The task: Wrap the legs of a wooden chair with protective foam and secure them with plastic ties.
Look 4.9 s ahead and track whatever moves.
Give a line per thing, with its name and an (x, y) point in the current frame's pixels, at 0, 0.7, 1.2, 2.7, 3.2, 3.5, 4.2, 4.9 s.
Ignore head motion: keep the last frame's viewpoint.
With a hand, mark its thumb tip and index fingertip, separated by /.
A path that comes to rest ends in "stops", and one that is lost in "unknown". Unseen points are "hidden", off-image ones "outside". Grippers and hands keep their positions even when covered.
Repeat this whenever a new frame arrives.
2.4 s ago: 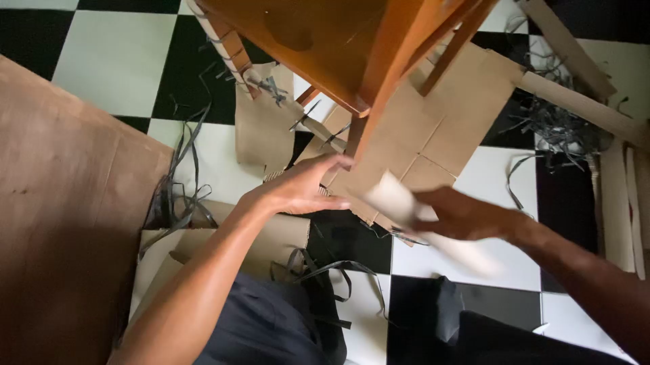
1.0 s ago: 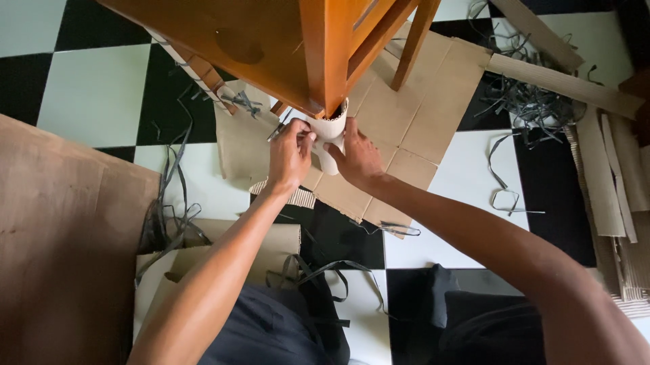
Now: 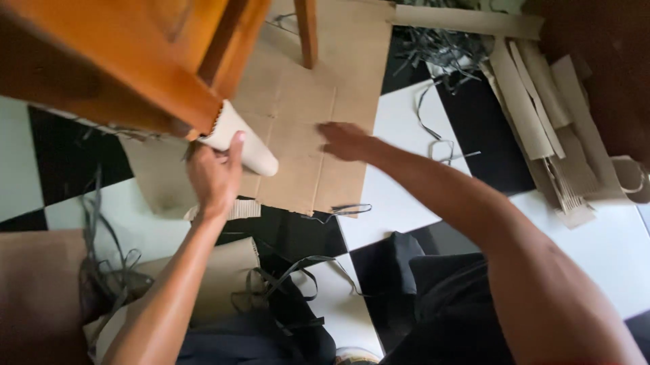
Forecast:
corrugated cardboard wrap: (240, 140) (235, 143) (241, 145) (270, 156) (269, 163) (271, 165) (265, 165) (264, 158)
dark plastic tie: (443, 152) (442, 152) (447, 170) (243, 173) (221, 177) (218, 177) (205, 170) (236, 191)
left hand: (242, 139)/(224, 143) (237, 144)/(210, 131) (248, 146)/(234, 145) (274, 148)/(252, 135) (233, 151)/(237, 141) (244, 144)/(245, 127) (226, 150)/(219, 145) (262, 169)/(255, 170)
right hand: (316, 146)/(316, 127) (438, 155)/(438, 156) (438, 184)/(441, 166) (252, 158)/(260, 137) (245, 160)/(260, 141) (246, 161)/(261, 142) (248, 164)/(266, 146) (248, 168)/(280, 149)

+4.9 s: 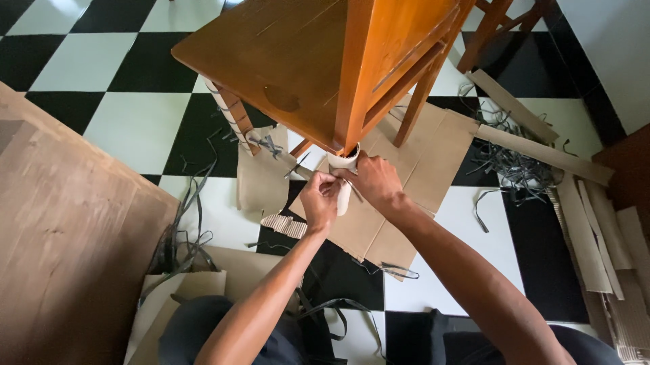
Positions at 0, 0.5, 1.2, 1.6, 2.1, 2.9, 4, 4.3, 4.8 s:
dark plastic tie: (340, 179) (337, 175) (344, 178) (346, 181) (351, 177) (344, 170) (344, 174) (342, 170) (344, 166)
left hand: (340, 183)/(335, 182) (333, 173)/(329, 175) (346, 173)/(347, 176) (349, 172)/(347, 172) (348, 175)/(347, 174) (346, 173)/(344, 175) (335, 177)/(332, 179) (325, 169)/(325, 176) (316, 158)/(321, 164)
right hand: (335, 177)/(360, 173) (345, 174)/(358, 173) (346, 186)/(344, 193) (340, 192)/(334, 202) (358, 181)/(355, 186) (361, 162)/(354, 166) (352, 175)/(350, 177) (357, 174)/(354, 176) (365, 161)/(367, 160)

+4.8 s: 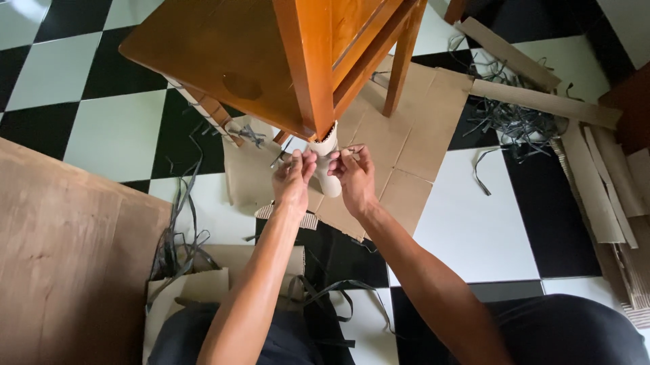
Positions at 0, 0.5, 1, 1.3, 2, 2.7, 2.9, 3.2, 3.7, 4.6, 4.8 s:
left hand: (294, 151)/(301, 157) (303, 150)/(300, 151) (314, 155)/(309, 154) (313, 159)/(313, 157) (317, 159)/(316, 158) (321, 165)/(318, 160) stops
right hand: (345, 148)/(347, 147) (338, 153)/(335, 151) (332, 158)/(331, 158) (330, 157)/(330, 157) (323, 169)/(317, 173) (323, 163)/(327, 159) (325, 169)/(323, 164) (328, 158)/(329, 155) (323, 160)/(320, 155) stops

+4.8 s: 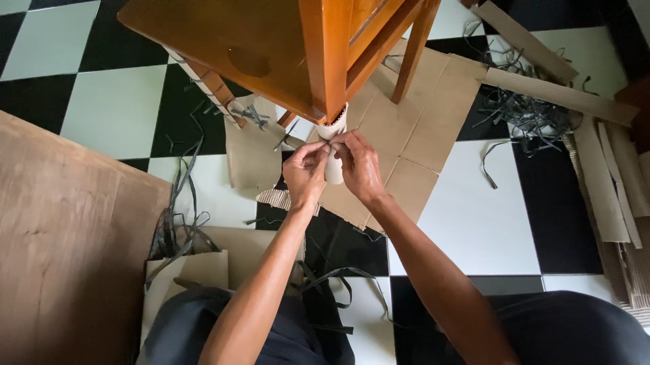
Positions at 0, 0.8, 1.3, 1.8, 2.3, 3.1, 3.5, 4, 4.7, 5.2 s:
dark plastic tie: (483, 159) (483, 159) (483, 159) (483, 159) (480, 156) (326, 179) (355, 158) (335, 141) (308, 141) (301, 149)
left hand: (329, 152)/(326, 146) (324, 144)/(325, 146) (315, 139)/(319, 144) (311, 154)/(316, 159) (323, 181)/(321, 182) (315, 183)/(320, 189) (332, 171)/(323, 165) (335, 146)/(315, 130) (303, 131)/(306, 125) (305, 151)/(303, 143)
right hand: (337, 144)/(332, 143) (337, 144)/(333, 142) (343, 141)/(338, 142) (408, 168)/(407, 172) (465, 184)/(472, 176) (325, 209)/(326, 212) (358, 160)/(350, 156) (341, 133)/(334, 132) (342, 135)/(334, 128) (343, 151)/(334, 145)

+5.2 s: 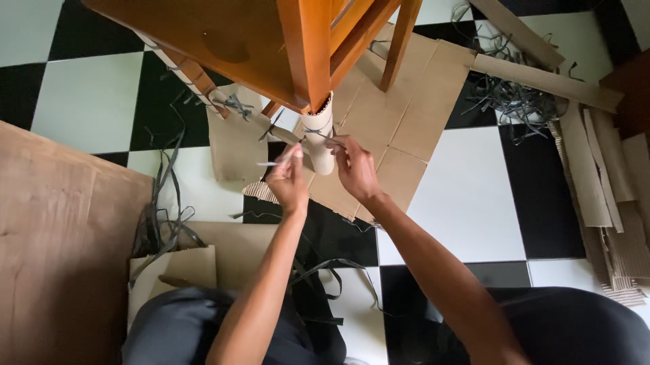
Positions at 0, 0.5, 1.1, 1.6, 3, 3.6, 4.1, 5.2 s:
dark plastic tie: (296, 150) (309, 163) (324, 157) (324, 150) (325, 145) (313, 142) (319, 142) (329, 152)
left hand: (300, 150)/(298, 142) (311, 166)/(311, 157) (337, 173)/(338, 167) (312, 153)/(322, 145) (276, 142)/(286, 143) (274, 129)/(285, 137) (277, 133)/(288, 141) (321, 149)/(322, 150)
right hand: (339, 151)/(330, 144) (337, 155)/(329, 151) (330, 156)/(320, 152) (323, 158)/(319, 155) (338, 149)/(341, 152) (340, 150)/(344, 129) (331, 149)/(330, 149) (332, 154)/(327, 158)

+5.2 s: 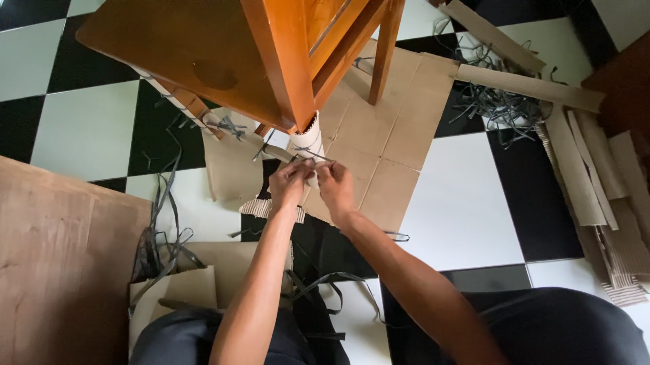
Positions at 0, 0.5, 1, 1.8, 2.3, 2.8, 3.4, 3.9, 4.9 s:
left hand: (310, 162)/(311, 162) (313, 162)/(311, 163) (312, 160)/(311, 166) (310, 161)/(304, 160) (312, 165)/(304, 164) (315, 167)/(311, 164) (310, 168)/(308, 163) (312, 168)/(310, 164) (299, 162)/(293, 154)
right hand: (319, 166)/(315, 171) (315, 171)/(313, 180) (313, 171)/(312, 180) (317, 169)/(317, 176) (319, 160)/(317, 166) (320, 158)/(322, 158) (321, 158)/(323, 158) (319, 158)/(322, 156) (340, 154)/(337, 158)

